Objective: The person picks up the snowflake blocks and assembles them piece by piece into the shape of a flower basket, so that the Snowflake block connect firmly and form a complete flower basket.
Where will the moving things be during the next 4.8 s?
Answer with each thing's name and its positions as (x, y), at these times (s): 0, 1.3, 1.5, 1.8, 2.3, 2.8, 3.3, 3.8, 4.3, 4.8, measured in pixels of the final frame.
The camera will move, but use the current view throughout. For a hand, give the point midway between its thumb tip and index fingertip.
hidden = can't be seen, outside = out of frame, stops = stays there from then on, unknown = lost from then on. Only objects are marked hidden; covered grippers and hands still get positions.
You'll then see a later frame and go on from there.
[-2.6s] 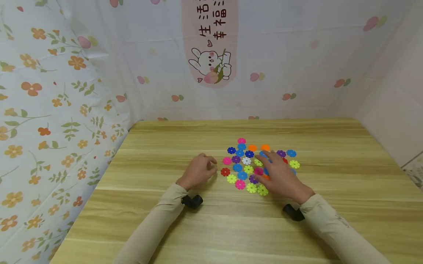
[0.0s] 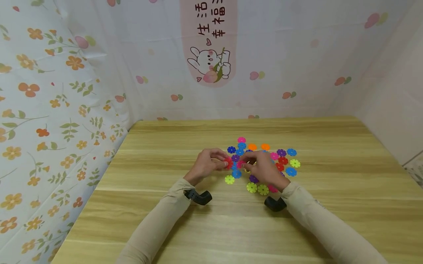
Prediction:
red snowflake block: (229, 164) (230, 167) (228, 166) (227, 164) (226, 163) (232, 166) (237, 166) (239, 167) (239, 166) (236, 169)
pink snowflake block: (240, 164) (229, 160) (227, 160) (227, 159) (225, 156) (231, 160) (236, 159) (237, 160) (237, 159) (234, 163)
pink snowflake block: (273, 188) (273, 188) (273, 188) (273, 188) (274, 183) (258, 169) (246, 161) (243, 162) (241, 161) (238, 163)
left hand: (231, 162) (233, 162) (231, 160) (229, 158) (228, 156) (235, 158) (239, 160) (241, 161) (240, 159) (237, 163)
right hand: (243, 166) (249, 160) (260, 169) (275, 185) (275, 186) (261, 170) (249, 163) (247, 162) (244, 160) (249, 160)

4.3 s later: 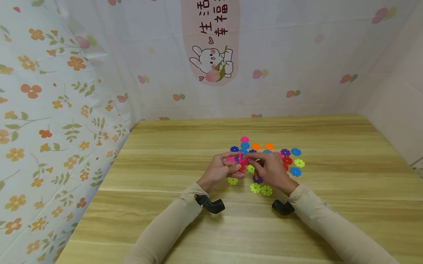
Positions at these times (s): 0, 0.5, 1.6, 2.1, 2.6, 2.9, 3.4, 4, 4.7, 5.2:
pink snowflake block: (241, 159) (237, 164) (236, 163) (239, 162) (239, 163) (238, 163) (238, 163) (239, 162) (233, 165) (231, 164)
pink snowflake block: (245, 161) (242, 164) (240, 162) (242, 162) (244, 162) (244, 161) (243, 161) (244, 160) (236, 161) (233, 161)
pink snowflake block: hidden hidden (279, 155) (266, 157) (253, 161) (251, 162) (249, 162) (249, 162) (242, 160) (239, 158)
right hand: (248, 160) (253, 160) (280, 156) (269, 159) (257, 163) (256, 163) (254, 163) (252, 161) (263, 171) (264, 172)

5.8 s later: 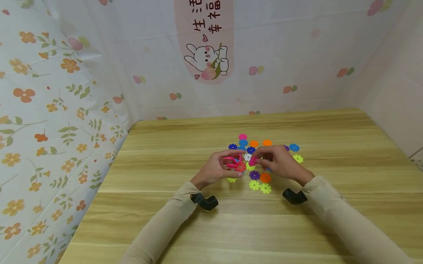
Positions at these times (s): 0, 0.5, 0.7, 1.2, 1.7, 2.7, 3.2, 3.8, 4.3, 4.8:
red snowflake block: (241, 166) (241, 167) (242, 167) (242, 167) (237, 169) (236, 172) (236, 167) (236, 160) stops
pink snowflake block: (239, 160) (240, 159) (240, 159) (241, 159) (236, 162) (234, 166) (232, 161) (233, 155) stops
pink snowflake block: (252, 161) (248, 162) (247, 161) (246, 162) (241, 163) (240, 167) (238, 161) (238, 155) stops
pink snowflake block: (243, 136) (243, 136) (243, 136) (243, 136) (243, 136) (245, 136) (252, 139) (250, 144) (244, 155) (244, 156)
left hand: (246, 163) (246, 164) (247, 164) (248, 164) (242, 166) (242, 171) (243, 165) (243, 158) stops
right hand: (257, 163) (252, 162) (251, 162) (249, 163) (248, 157) (247, 139) (255, 139) (255, 143) (248, 156) (248, 157)

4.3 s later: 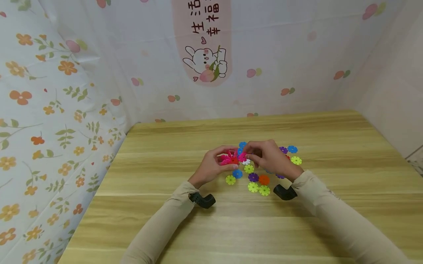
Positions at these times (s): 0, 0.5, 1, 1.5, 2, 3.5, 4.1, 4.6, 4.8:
red snowflake block: (288, 157) (288, 157) (288, 157) (288, 157) hidden (283, 159) (278, 157) (257, 158) (249, 159)
right hand: (247, 157) (247, 159) (248, 160) (246, 159) (247, 158) (285, 158) (282, 158) (261, 158) (253, 159)

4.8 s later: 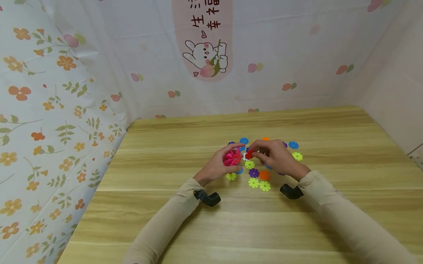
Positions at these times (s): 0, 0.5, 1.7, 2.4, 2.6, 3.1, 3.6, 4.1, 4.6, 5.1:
red snowflake block: (249, 155) (244, 155) (241, 156) (234, 150) (236, 150) (235, 152) (241, 151) stops
purple snowflake block: (281, 170) (281, 170) (281, 170) (281, 170) (281, 170) (276, 168) (255, 156) (247, 156) (246, 155) (243, 158)
right hand: (254, 155) (249, 155) (253, 156) (283, 170) (281, 171) (278, 169) (259, 157) (251, 158) (249, 155) (249, 159)

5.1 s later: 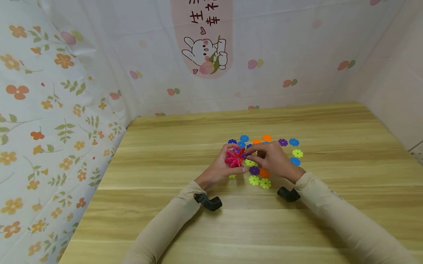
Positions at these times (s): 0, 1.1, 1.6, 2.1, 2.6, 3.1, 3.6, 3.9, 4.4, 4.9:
red snowflake block: (236, 158) (227, 155) (233, 154) (235, 154) (236, 154) (238, 156) (239, 157) (239, 158) (237, 160) (236, 161)
red snowflake block: (241, 151) (230, 150) (237, 148) (239, 147) (239, 147) (239, 148) hidden hidden hidden hidden
orange snowflake block: (264, 173) (268, 172) (254, 155) (247, 154) (243, 153) (242, 155) (244, 154) (244, 155) stops
left hand: (245, 156) (236, 153) (240, 151) (241, 151) (241, 150) (238, 149) (241, 152) stops
right hand: (249, 157) (270, 172) (257, 156) (251, 156) (247, 155) (247, 158) (248, 155) (252, 154) (279, 160) (283, 160)

